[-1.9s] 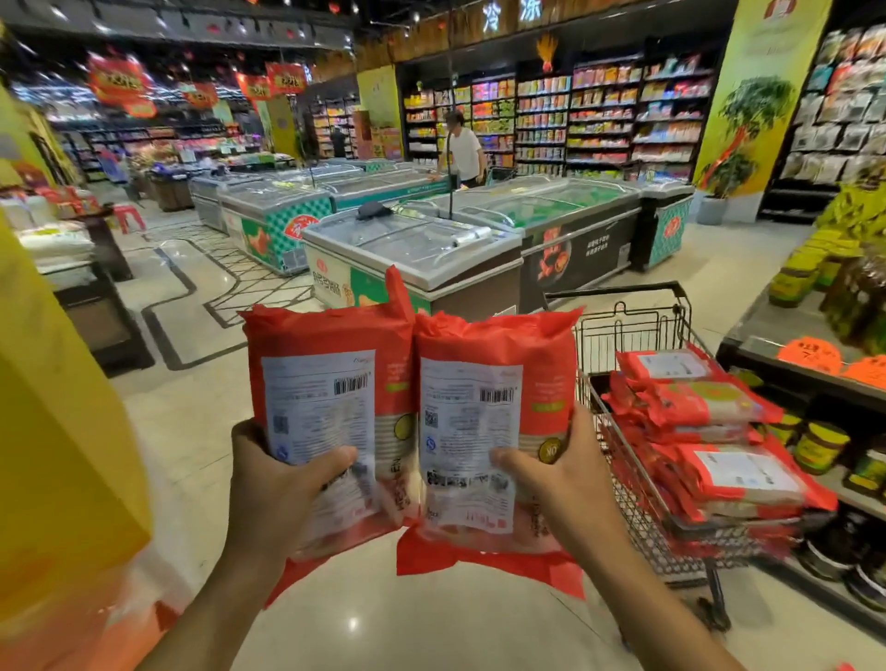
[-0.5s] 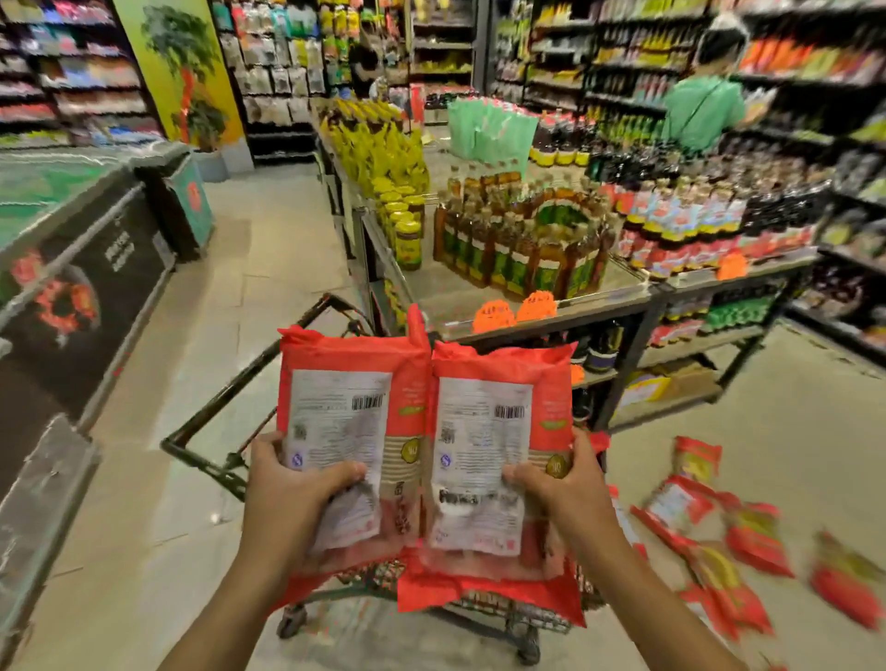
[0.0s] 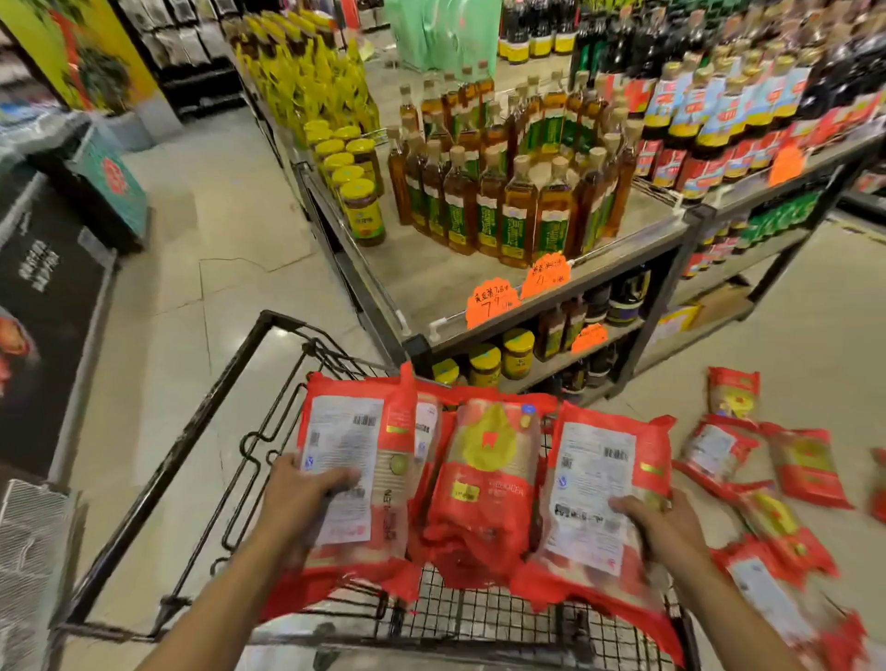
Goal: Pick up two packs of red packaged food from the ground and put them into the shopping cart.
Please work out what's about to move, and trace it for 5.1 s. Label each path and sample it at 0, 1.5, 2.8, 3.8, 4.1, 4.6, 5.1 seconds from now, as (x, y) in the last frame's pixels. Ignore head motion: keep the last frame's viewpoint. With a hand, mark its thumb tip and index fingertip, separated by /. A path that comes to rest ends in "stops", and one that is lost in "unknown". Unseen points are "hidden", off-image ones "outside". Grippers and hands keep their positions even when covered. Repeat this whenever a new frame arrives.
red food pack: (353, 491) (166, 648) hidden hidden hidden hidden hidden
red food pack: (602, 505) (594, 489) (594, 489) (594, 489) (594, 489) hidden hidden
left hand: (356, 492)/(341, 476) (294, 536)/(323, 374) unknown
right hand: (610, 508)/(628, 490) (357, 545)/(463, 447) unknown

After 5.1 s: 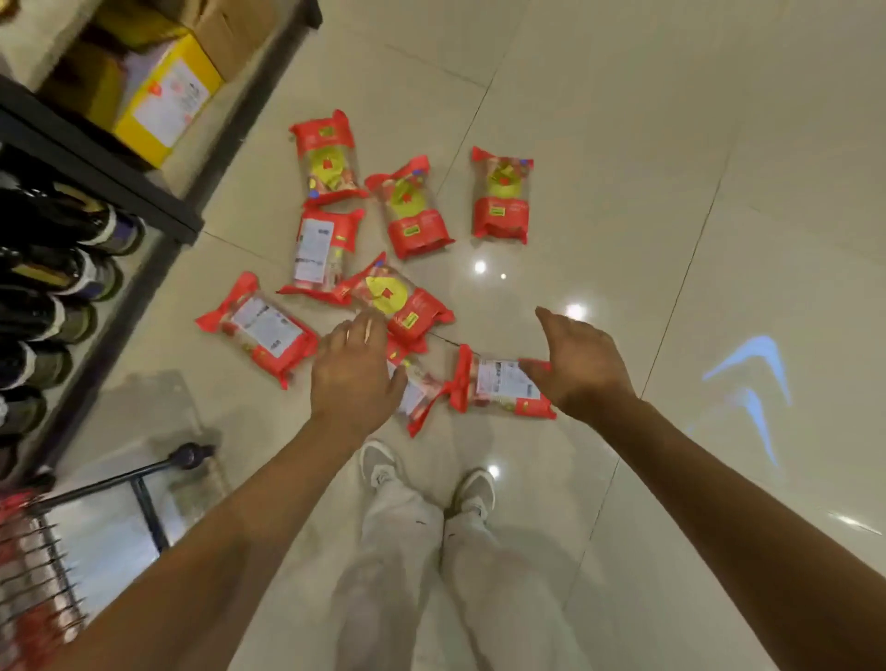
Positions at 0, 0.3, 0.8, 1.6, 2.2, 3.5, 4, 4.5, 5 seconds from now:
red food pack: (413, 392) (413, 392) (400, 377) (281, 236) hidden hidden hidden hidden hidden
red food pack: (500, 383) (500, 383) (494, 377) (492, 232) hidden hidden hidden hidden hidden
left hand: (397, 374)/(375, 326) (411, 381)/(389, 354) (406, 377)/(381, 385) (304, 267)/(230, 213) unknown
right hand: (522, 361)/(543, 309) (486, 378)/(499, 341) (485, 385)/(491, 354) (478, 210)/(546, 165) unknown

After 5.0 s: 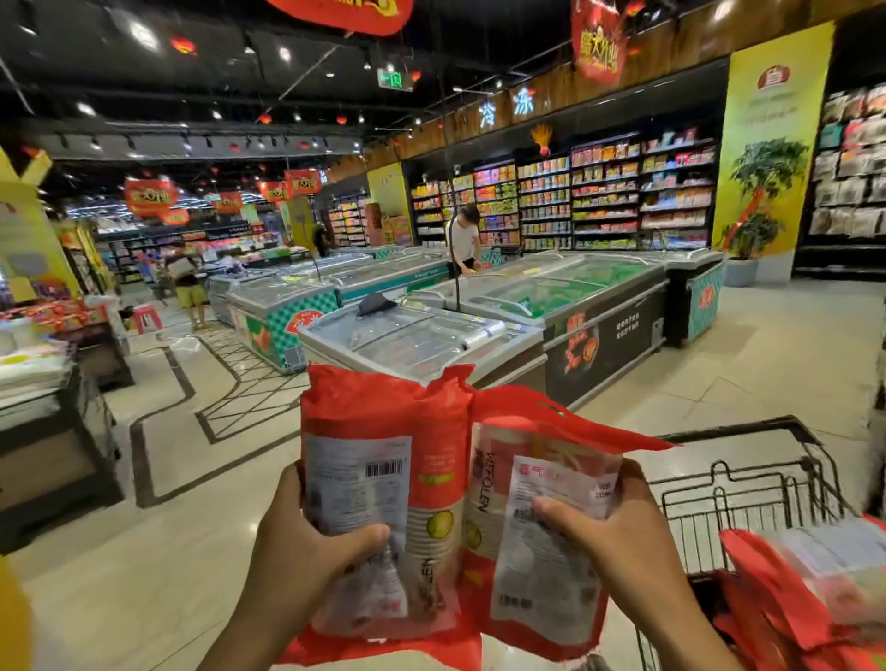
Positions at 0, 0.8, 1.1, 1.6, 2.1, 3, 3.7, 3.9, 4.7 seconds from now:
red food pack: (385, 512) (689, 404) (819, 503) outside outside (872, 530) (872, 530) (872, 530) hidden
red food pack: (543, 526) (819, 482) outside outside outside outside outside outside hidden
left hand: (389, 544)/(344, 471) (693, 421)/(681, 385) (811, 514)/(826, 472) outside outside outside outside outside unknown
right hand: (529, 512)/(572, 478) (808, 446)/outside outside outside outside outside outside outside unknown

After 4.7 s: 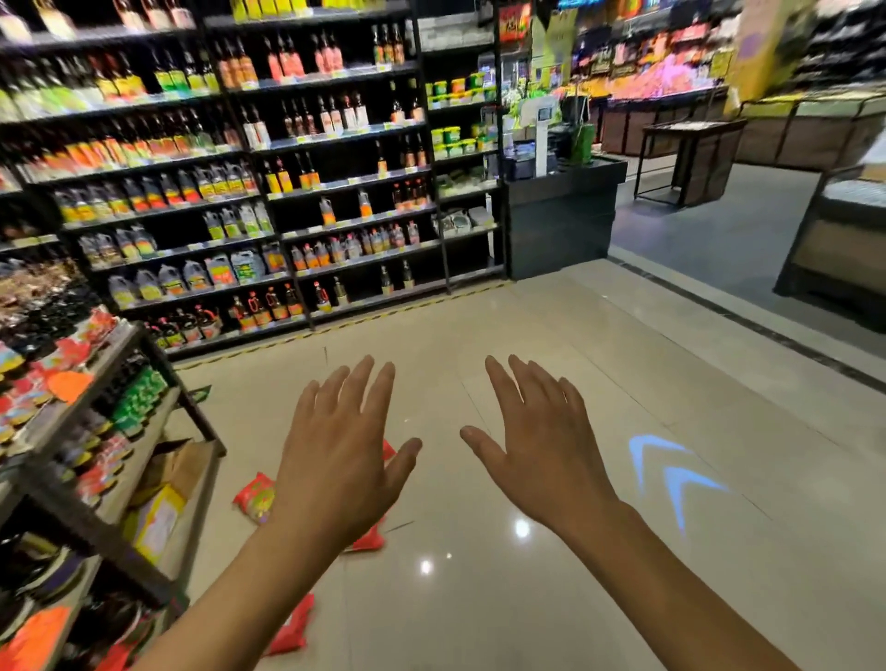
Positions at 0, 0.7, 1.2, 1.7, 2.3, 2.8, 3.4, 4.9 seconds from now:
red food pack with gold leaf: (328, 483) (328, 483) (328, 483) (328, 483) (328, 483) (328, 483) (327, 483) (204, 273)
red food pack with gold leaf: (369, 445) (369, 445) (369, 445) (369, 445) (369, 445) (369, 445) (366, 444) (254, 253)
left hand: (419, 436)/(385, 361) (459, 312)/(435, 281) (446, 264)/(424, 240) (385, 261)/(358, 247) (311, 311)/(287, 307) (299, 381)/(282, 383) (330, 479)/(313, 492) (229, 278)/(197, 276)
right hand: (466, 419)/(491, 352) (493, 294)/(501, 273) (464, 261)/(469, 240) (402, 249)/(397, 235) (334, 293)/(329, 283) (327, 373)/(326, 367) (367, 445)/(377, 439) (265, 254)/(261, 242)

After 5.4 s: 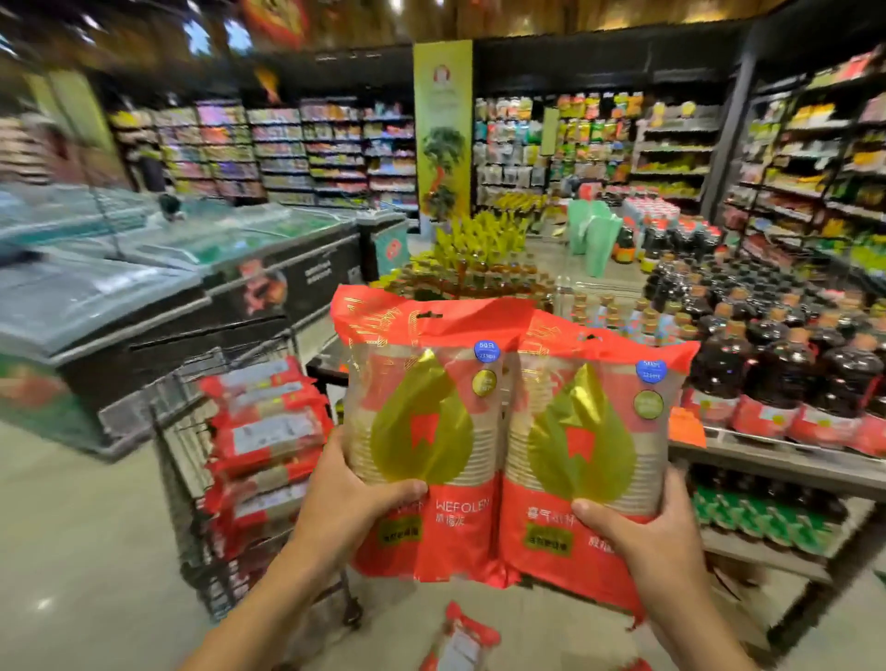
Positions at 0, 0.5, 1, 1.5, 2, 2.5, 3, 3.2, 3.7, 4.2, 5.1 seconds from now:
red food pack with gold leaf: (426, 436) (70, 626) outside outside outside outside outside (39, 330) (159, 319) (245, 344) (244, 345)
red food pack with gold leaf: (588, 459) (310, 533) (45, 560) outside outside (15, 370) (55, 349) (103, 352) (197, 347) (261, 375) (261, 375)
left hand: (429, 499)/(384, 428) outside outside outside outside outside outside outside/(33, 324) (141, 319)/(156, 312) (236, 340)/(253, 346) (249, 342)/(268, 345)
right hand: (564, 514)/(616, 458) (293, 609)/(343, 511) outside/(72, 534) outside outside outside/(31, 358) (6, 357)/(45, 335) (47, 355)/(101, 343) (164, 341)/(199, 341) (241, 356)/(267, 373) (244, 356)/(262, 376)

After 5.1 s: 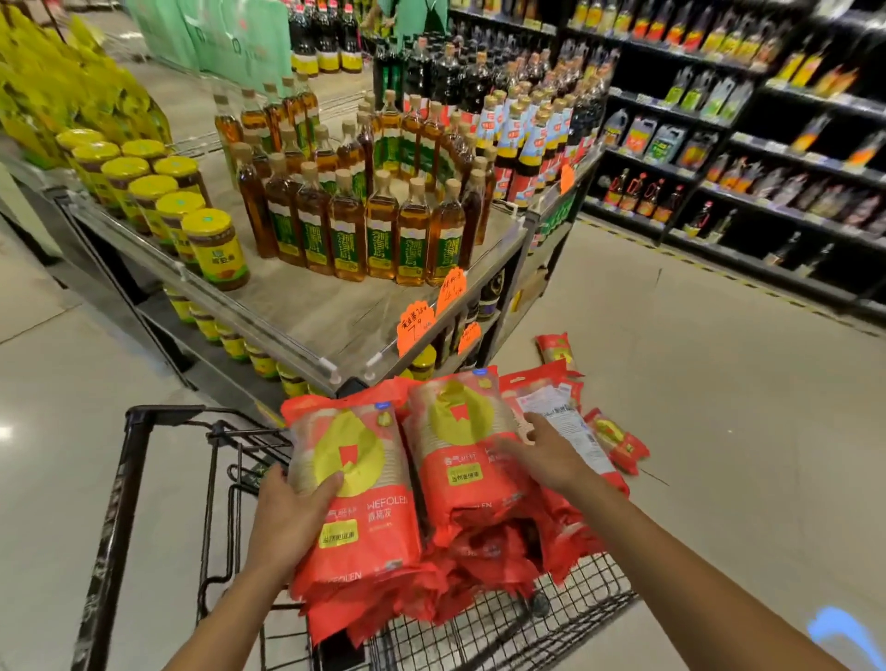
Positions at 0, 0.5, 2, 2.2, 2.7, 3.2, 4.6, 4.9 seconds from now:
red food pack with gold leaf: (353, 484) (423, 479) hidden hidden hidden hidden hidden hidden
red food pack: hidden hidden (576, 417) (576, 417) (576, 417) (576, 417) (538, 453) (578, 372)
red food pack with gold leaf: (615, 440) (615, 440) (615, 440) (615, 440) (615, 440) (615, 440) (615, 435) (655, 356)
left hand: (348, 472)/(293, 467) (644, 443)/(593, 359) outside outside (828, 285)/(786, 264) (644, 329)/(623, 310) (554, 441)/(529, 446) (594, 373)/(574, 363)
right hand: (481, 441)/(512, 422) (747, 463)/(778, 408) outside outside (862, 279)/(848, 261) (676, 319)/(673, 307) (608, 432)/(614, 422) (645, 352)/(653, 341)

